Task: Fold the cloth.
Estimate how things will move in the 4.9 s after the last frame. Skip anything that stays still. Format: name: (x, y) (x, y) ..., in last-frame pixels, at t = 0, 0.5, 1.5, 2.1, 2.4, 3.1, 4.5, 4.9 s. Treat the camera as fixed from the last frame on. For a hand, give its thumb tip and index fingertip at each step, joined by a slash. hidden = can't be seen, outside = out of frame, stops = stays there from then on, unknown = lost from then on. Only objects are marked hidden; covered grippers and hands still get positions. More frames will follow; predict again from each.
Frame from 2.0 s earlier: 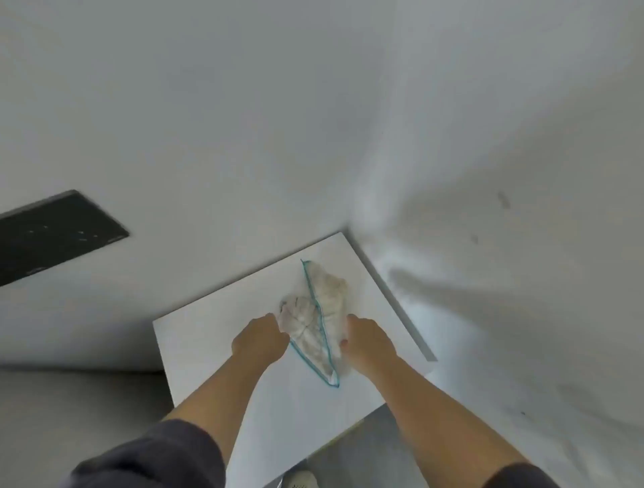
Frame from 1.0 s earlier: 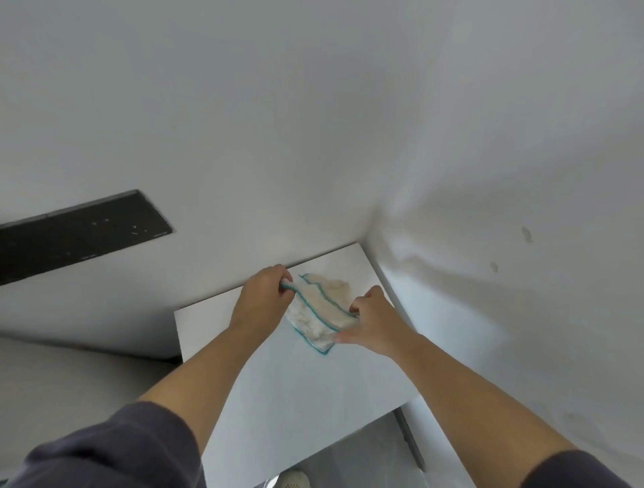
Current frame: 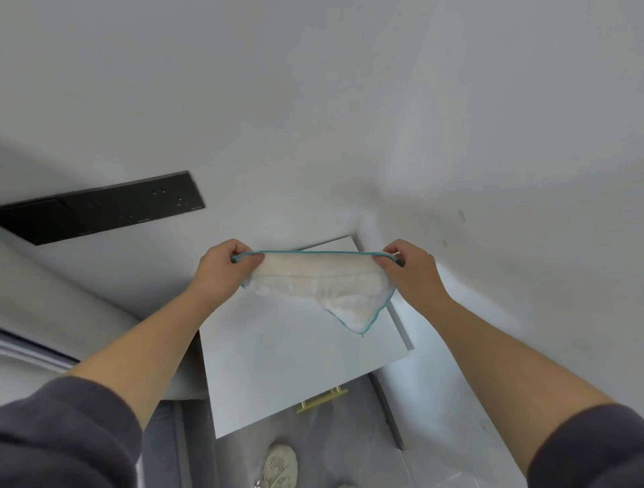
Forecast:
white cloth with teal trim: (322, 281) (324, 247) (311, 314) (306, 314) (306, 313) (311, 298) (390, 169) hidden
left hand: (259, 253)/(253, 261) (252, 218)/(259, 220) (260, 290)/(263, 295) (261, 312)/(247, 318) (265, 320)/(260, 322) (304, 314)/(308, 318) outside/(294, 14) unknown
right hand: (378, 255)/(381, 261) (402, 226)/(397, 228) (363, 290)/(359, 294) (333, 287)/(329, 273) (313, 291)/(315, 287) (318, 284)/(320, 285) (523, 125)/(573, 59) unknown

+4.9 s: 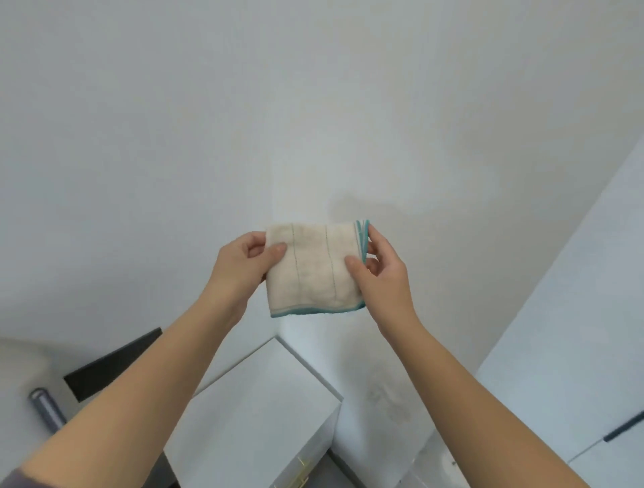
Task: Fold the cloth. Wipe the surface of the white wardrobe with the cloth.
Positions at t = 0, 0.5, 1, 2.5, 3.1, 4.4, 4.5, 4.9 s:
white cloth with teal trim: (316, 269) (600, 258) outside outside outside outside outside outside
left hand: (281, 247)/(282, 242) (550, 202)/(546, 209) outside outside outside outside outside outside
right hand: (350, 255)/(363, 221) outside outside outside outside outside outside unknown

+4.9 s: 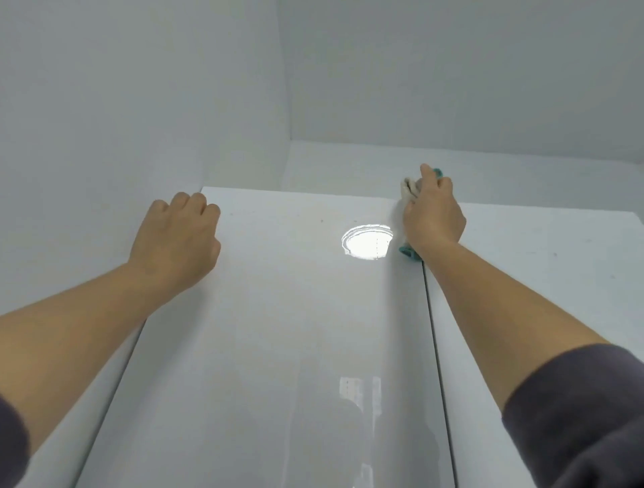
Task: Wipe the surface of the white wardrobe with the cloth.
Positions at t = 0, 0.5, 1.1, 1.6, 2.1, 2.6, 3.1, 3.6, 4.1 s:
white cloth with teal trim: (412, 206) (374, 200) (259, 187) (205, 188) (195, 228) (237, 218) (362, 224) (370, 232) (250, 229)
left hand: (193, 237)/(194, 230) (173, 227)/(190, 189) (172, 231)/(179, 186) (169, 228)/(177, 184) (168, 226)/(177, 184) (162, 227)/(173, 186) (160, 228)/(173, 187) (164, 229)/(175, 188) (162, 220)/(177, 189)
right hand: (420, 201)/(427, 167) (381, 209)/(385, 186) (272, 198)/(271, 179) (220, 192)/(211, 176) (208, 230)/(193, 216) (261, 232)/(243, 206) (381, 244)/(375, 210) (382, 247)/(383, 219) (265, 247)/(256, 224)

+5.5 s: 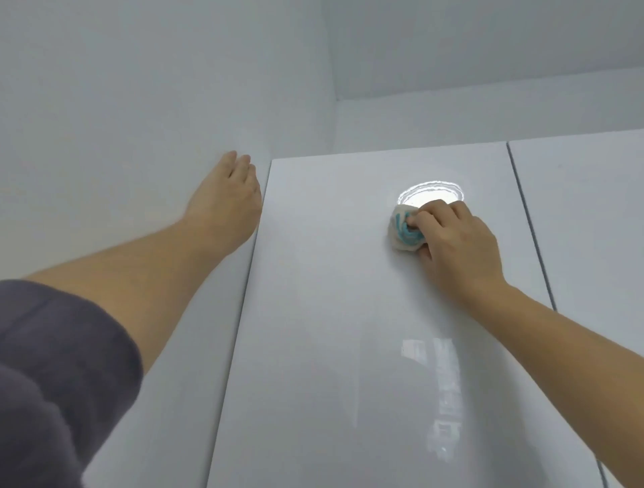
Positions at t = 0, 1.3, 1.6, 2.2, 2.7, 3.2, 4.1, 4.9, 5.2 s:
white cloth with teal trim: (406, 228) (255, 274) (266, 298) (486, 249) (464, 255) (296, 286) (270, 380) (393, 270) (394, 386)
left hand: (243, 199)/(247, 169) (237, 226)/(240, 210) (237, 226)/(240, 207) (257, 232)/(263, 229) (295, 218)/(288, 244) (298, 218)/(288, 241) (289, 232)/(285, 230) (306, 242)/(285, 217) (307, 244)/(283, 219)
right hand: (439, 244)/(424, 229) (281, 291)/(268, 280) (304, 311)/(276, 302) (506, 275)/(491, 241) (480, 275)/(465, 242) (324, 304)/(302, 288) (286, 364)/(269, 370) (421, 269)/(387, 257) (421, 370)/(383, 371)

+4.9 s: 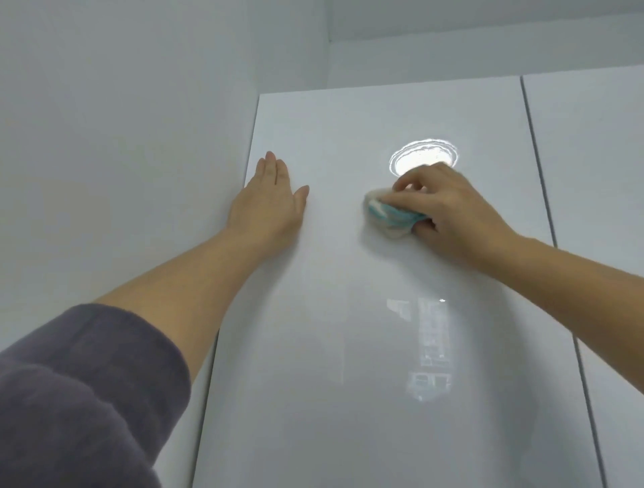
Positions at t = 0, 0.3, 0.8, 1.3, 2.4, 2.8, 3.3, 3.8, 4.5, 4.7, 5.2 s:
white cloth with teal trim: (391, 214) (390, 328) (427, 242) (480, 199) (387, 432) (351, 305) (294, 322) (253, 326) (223, 444) outside outside
left hand: (298, 185)/(274, 158) (299, 187)/(273, 160) (305, 196)/(271, 165) (302, 196)/(269, 166) (302, 229)/(287, 188) (299, 236)/(288, 188) (301, 239)/(289, 189) (300, 235)/(291, 188) (274, 222)/(285, 190) (270, 230)/(274, 194) (267, 310)/(268, 268)
right hand: (421, 213)/(385, 201) (418, 313)/(379, 314) (457, 248)/(417, 231) (511, 204)/(478, 178) (398, 405)/(375, 398) (386, 302)/(351, 288) (320, 300)/(303, 303) (278, 303)/(260, 306) (234, 408)/(227, 413) outside outside

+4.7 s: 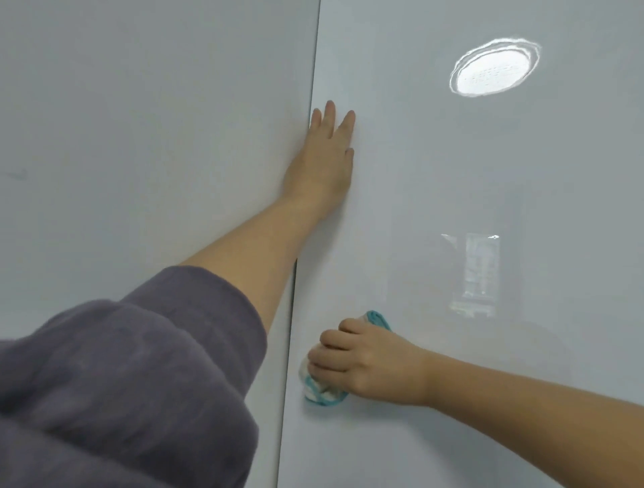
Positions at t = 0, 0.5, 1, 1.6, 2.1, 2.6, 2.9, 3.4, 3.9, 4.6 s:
white cloth with teal trim: (326, 380) (389, 390) (440, 310) (507, 380) (555, 326) (587, 343) (548, 471) outside outside (384, 352)
left hand: (342, 144)/(345, 106) (341, 220)/(340, 182) (330, 241)/(331, 212) (329, 248)/(328, 220) (327, 262)/(325, 236) (324, 270)/(324, 240) (322, 277)/(326, 240) (297, 294)/(323, 244) stops
right hand: (327, 354)/(324, 361) (390, 362)/(385, 366) (458, 291)/(435, 288) (527, 359)/(495, 349) (576, 320)/(545, 300) (602, 349)/(568, 322) (551, 438)/(523, 428) (465, 485)/(459, 487) (431, 478)/(424, 479) (398, 333)/(386, 330)

